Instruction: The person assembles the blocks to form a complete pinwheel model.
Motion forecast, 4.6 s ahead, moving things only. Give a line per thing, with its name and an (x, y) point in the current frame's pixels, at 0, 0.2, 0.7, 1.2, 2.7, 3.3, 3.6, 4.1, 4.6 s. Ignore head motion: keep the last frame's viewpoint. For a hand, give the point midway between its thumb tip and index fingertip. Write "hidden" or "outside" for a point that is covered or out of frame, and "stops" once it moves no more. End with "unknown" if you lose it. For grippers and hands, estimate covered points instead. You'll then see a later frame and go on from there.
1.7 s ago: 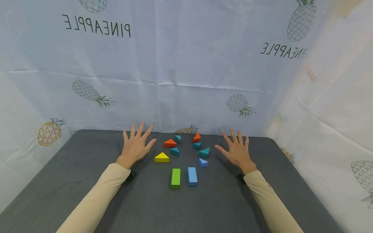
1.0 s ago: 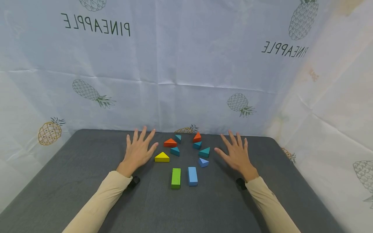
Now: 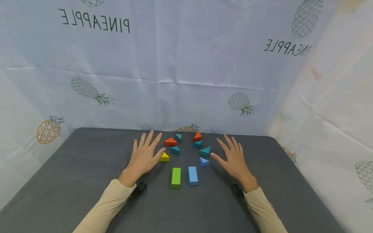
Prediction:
green rectangular block: (176, 177) (176, 177) (176, 177) (176, 177) (176, 177) (176, 176) (176, 175) (177, 172) (179, 170)
light blue rectangular block: (193, 175) (193, 175) (193, 175) (193, 175) (193, 175) (193, 175) (193, 177) (190, 184) (187, 187)
left hand: (161, 143) (162, 143) (166, 145) (169, 151) (178, 177) (177, 178) (177, 176) (178, 173) (179, 172)
right hand: (215, 148) (214, 149) (208, 152) (204, 156) (191, 172) (191, 175) (190, 177) (188, 181) (186, 185)

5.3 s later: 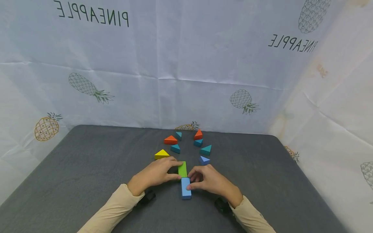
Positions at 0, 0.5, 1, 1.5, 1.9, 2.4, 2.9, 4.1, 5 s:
left hand: (181, 173) (180, 172) (182, 176) (184, 183) (184, 183) (184, 183) (184, 185) (184, 183) (182, 178)

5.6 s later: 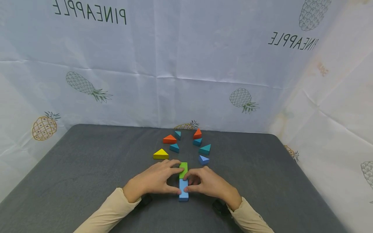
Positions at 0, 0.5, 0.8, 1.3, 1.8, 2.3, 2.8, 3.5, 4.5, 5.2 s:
small light blue triangular block: (203, 160) (203, 160) (203, 160) (203, 160) (203, 160) (202, 162) (200, 163) (194, 160) (187, 159) (185, 160)
right hand: (183, 189) (185, 186) (190, 178) (197, 166) (201, 165) (202, 165) (200, 165) (194, 162) (187, 161) (185, 161)

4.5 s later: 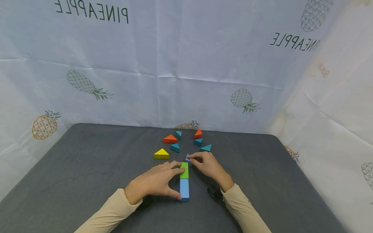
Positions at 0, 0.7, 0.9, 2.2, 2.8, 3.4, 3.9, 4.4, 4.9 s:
right hand: (187, 161) (186, 161) (186, 161) (185, 161) (186, 162) (189, 159) (196, 155) (201, 153) (205, 152)

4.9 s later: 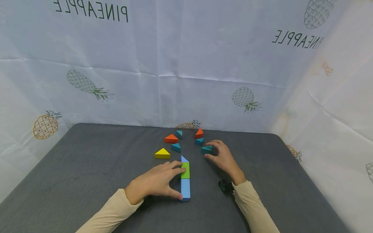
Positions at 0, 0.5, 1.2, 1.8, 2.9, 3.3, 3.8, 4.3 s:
large teal triangular block: (207, 150) (206, 150) (205, 150) (203, 151) (196, 155) (194, 156) (191, 156) (189, 158)
right hand: (206, 152) (208, 152) (207, 152) (205, 153) (197, 157) (195, 157) (192, 158) (190, 159)

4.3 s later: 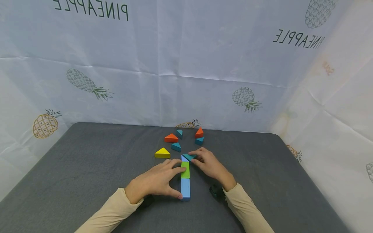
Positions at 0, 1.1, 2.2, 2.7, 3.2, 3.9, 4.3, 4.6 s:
right hand: (190, 159) (189, 160) (192, 157) (197, 150) (201, 143) stops

